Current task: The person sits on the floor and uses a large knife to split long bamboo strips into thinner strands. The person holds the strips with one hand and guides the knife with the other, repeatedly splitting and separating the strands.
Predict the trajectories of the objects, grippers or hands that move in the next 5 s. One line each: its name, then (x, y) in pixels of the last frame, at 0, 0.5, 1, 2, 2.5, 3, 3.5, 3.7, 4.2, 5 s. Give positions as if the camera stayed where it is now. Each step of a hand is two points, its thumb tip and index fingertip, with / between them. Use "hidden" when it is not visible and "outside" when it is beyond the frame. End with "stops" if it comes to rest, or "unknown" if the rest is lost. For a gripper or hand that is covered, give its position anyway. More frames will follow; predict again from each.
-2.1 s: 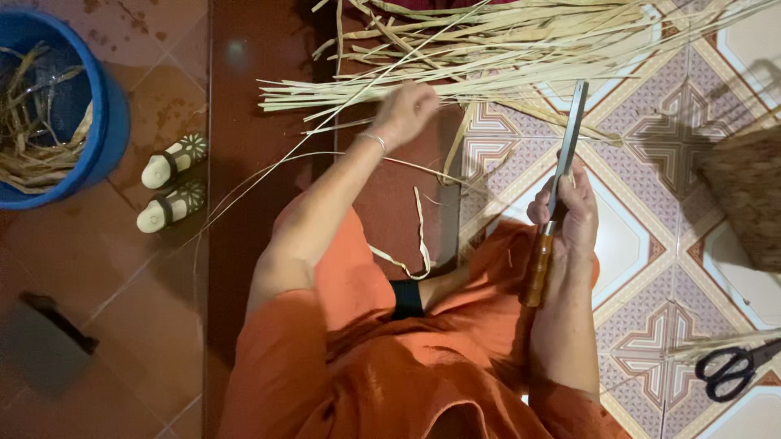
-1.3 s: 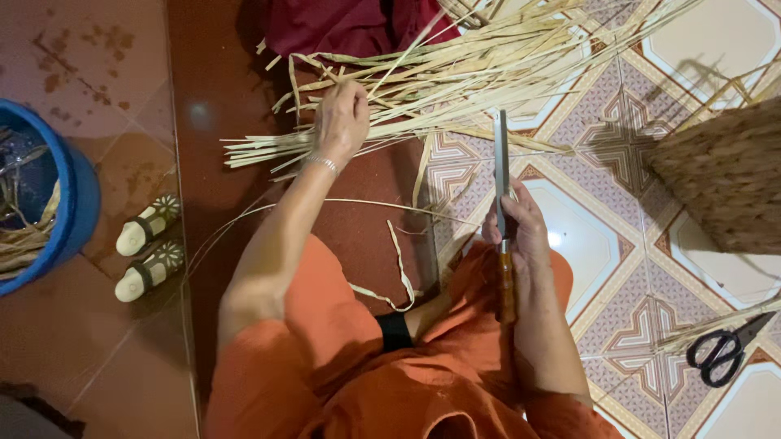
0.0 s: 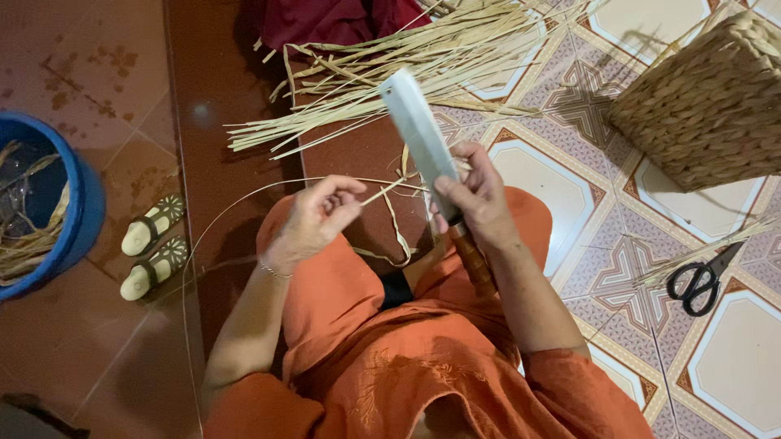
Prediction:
large knife with wooden handle: (441, 185) (446, 185) (466, 170) (514, 159) (477, 168) (409, 210) (424, 193) (437, 184) (506, 162) (508, 160)
thin bamboo strip: (390, 188) (392, 188) (378, 184) (363, 157) (408, 160) (374, 189) (383, 187) (379, 188) (352, 171) (322, 208)
left hand: (358, 206)/(361, 194) (368, 202)/(367, 199) (322, 209)/(324, 206) (327, 179)/(331, 177) (350, 192)/(351, 187) (365, 197)/(366, 201) (352, 206)/(356, 206) (335, 213)/(339, 216) (273, 201)/(278, 200) (278, 205)/(288, 197)
right hand: (438, 178)/(447, 155) (444, 180)/(449, 154) (467, 166)/(476, 141) (514, 152)/(517, 124) (471, 159)/(471, 141) (404, 204)/(401, 179) (420, 186)/(420, 171) (434, 177)/(436, 162) (506, 147)/(506, 135) (514, 139)/(505, 135)

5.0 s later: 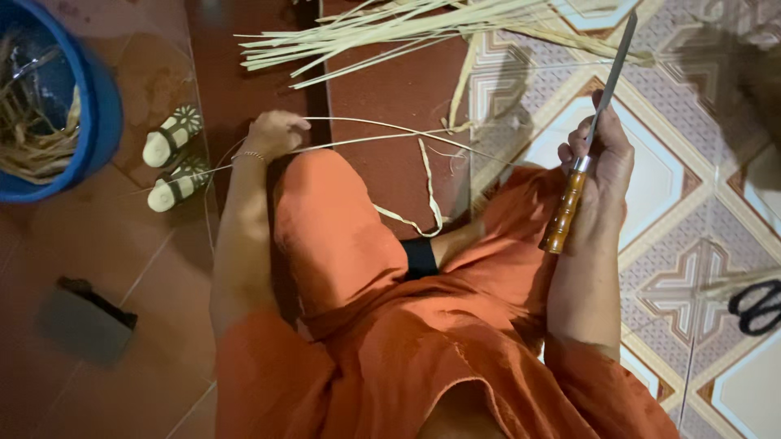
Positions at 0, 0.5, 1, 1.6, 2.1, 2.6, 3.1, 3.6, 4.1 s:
large knife with wooden handle: (591, 135) (553, 122) (546, 117) (550, 117) (558, 113) (550, 115) (555, 115) stops
bunch of thin bamboo strips: hidden hidden hidden hidden hidden hidden (448, 9) outside outside
left hand: (296, 136)/(309, 127) (375, 48)/(368, 43) (371, 58)/(382, 42) outside outside (380, 41)/(376, 24) (381, 22)/(374, 18) outside outside
right hand: (610, 108)/(600, 97) (562, 96)/(558, 86) (554, 92)/(555, 79) (557, 92)/(559, 83) (569, 86)/(571, 76) (562, 87)/(566, 77) (569, 85)/(572, 75) stops

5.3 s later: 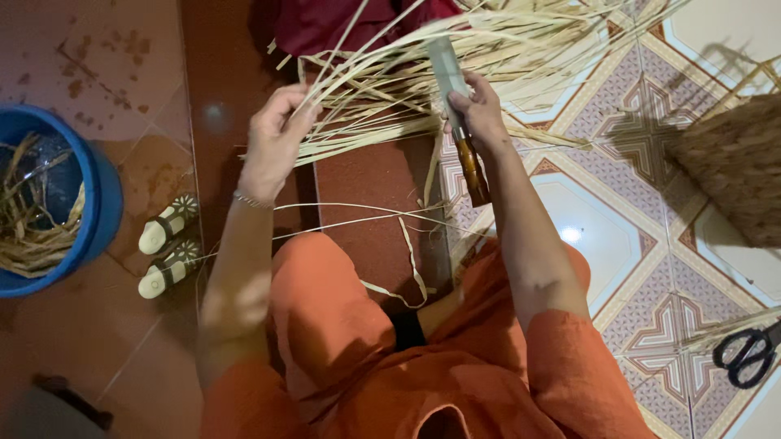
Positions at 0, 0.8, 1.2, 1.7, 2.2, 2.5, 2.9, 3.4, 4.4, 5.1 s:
large knife with wooden handle: (459, 119) (462, 169) (452, 186) (453, 181) (460, 174) (465, 174) (471, 176) (477, 170) (492, 163) (586, 160)
bunch of thin bamboo strips: (397, 49) (376, 52) (408, 65) (404, 26) (404, 48) (405, 70) (400, 69) (342, 13) (299, 48) (222, 163)
left hand: (314, 110)/(318, 109) (333, 83)/(339, 85) (370, 112)/(365, 95) (349, 72)/(353, 79) (355, 95)/(356, 95) (354, 113)/(355, 100) (359, 101)/(358, 97) (321, 31)/(324, 24) (288, 39)/(303, 46) unknown
right hand: (453, 95)/(459, 75) (459, 148)/(459, 138) (450, 163)/(451, 153) (452, 158)/(454, 148) (461, 152)/(464, 142) (465, 152)/(468, 141) (470, 155)/(473, 143) (479, 148)/(481, 135) (498, 143)/(497, 137) (608, 131)/(603, 138)

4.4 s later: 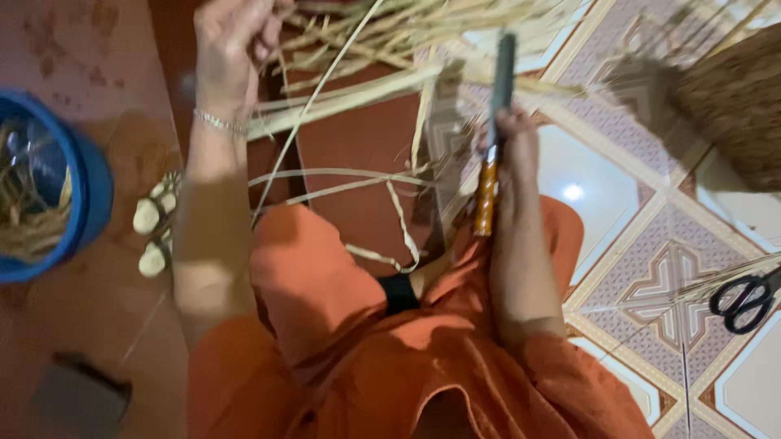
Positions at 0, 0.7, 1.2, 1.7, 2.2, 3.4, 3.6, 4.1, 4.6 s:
large knife with wooden handle: (494, 134) (597, 128) (592, 114) (611, 102) (613, 130) (521, 119) (522, 123) (521, 133) (404, 204)
bunch of thin bamboo strips: (275, 12) (172, 171) (119, 255) (288, 173) (299, 200) (340, 206) stops
long wide bamboo strip: (342, 51) (342, 51) (342, 51) (342, 51) (342, 51) (342, 51) (342, 51) (331, 8) (341, 177)
right hand: (501, 112)/(500, 105) (622, 94)/(616, 102) (614, 80)/(611, 92) (641, 63)/(633, 72) (641, 111)/(630, 116) (531, 101)/(527, 100) (533, 105)/(530, 101) (528, 110)/(527, 103) (401, 207)/(397, 151)

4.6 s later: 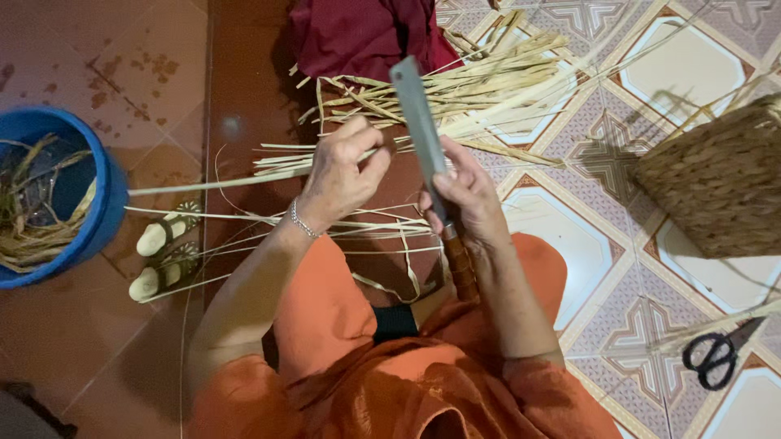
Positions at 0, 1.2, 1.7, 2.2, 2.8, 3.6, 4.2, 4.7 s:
large knife with wooden handle: (436, 180) (429, 191) (373, 244) (389, 229) (365, 236) (412, 220) (416, 221) (450, 209)
long wide bamboo strip: (397, 144) (328, 211) (325, 250) (330, 254) (313, 254) (350, 242) (328, 257) (351, 250)
left hand: (382, 148)/(380, 148) (320, 200)/(321, 201) (330, 247)/(339, 254) (305, 277)/(317, 285) (321, 257)/(327, 253) (314, 269)/(320, 272) (336, 258)/(337, 246) (327, 258)/(331, 264)
right hand: (437, 177)/(431, 141) (427, 192)/(432, 139) (367, 235)/(372, 221) (387, 222)/(393, 209) (362, 229)/(368, 214) (406, 212)/(416, 199) (411, 214)/(419, 203) (448, 196)/(457, 186)

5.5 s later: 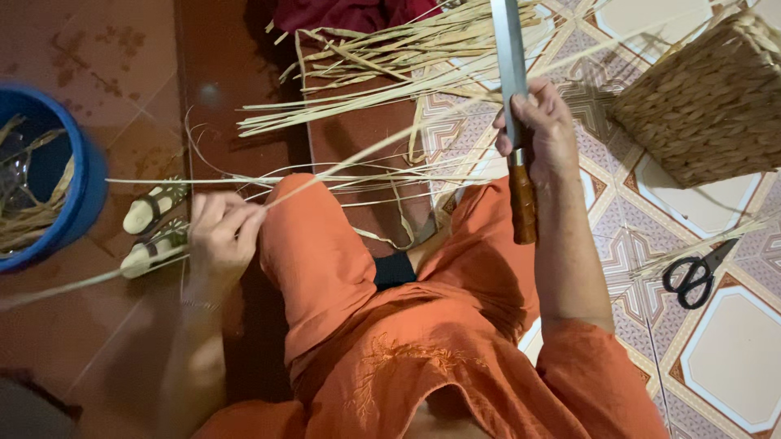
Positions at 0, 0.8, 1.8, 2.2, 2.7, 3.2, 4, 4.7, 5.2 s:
large knife with wooden handle: (515, 107) (425, 156) (400, 199) (429, 183) (418, 193) (452, 168) (372, 228) (403, 194) (440, 167)
long wide bamboo strip: (354, 160) (379, 137) (417, 155) (417, 157) (427, 158) (425, 161) (373, 187) (366, 203) (383, 186)
left hand: (260, 210)/(258, 208) (343, 165)/(345, 160) (370, 200)/(370, 206) (349, 209)/(358, 206) (354, 214)/(365, 210) (333, 222)/(344, 223) (342, 221)/(340, 233) (328, 242)/(333, 238) (292, 258)/(297, 257)
right hand: (517, 94)/(518, 85) (419, 147)/(413, 117) (399, 192)/(396, 174) (425, 180)/(424, 165) (417, 192)/(414, 177) (451, 164)/(451, 152) (366, 220)/(361, 207) (402, 181)/(400, 173) (435, 154)/(435, 149)

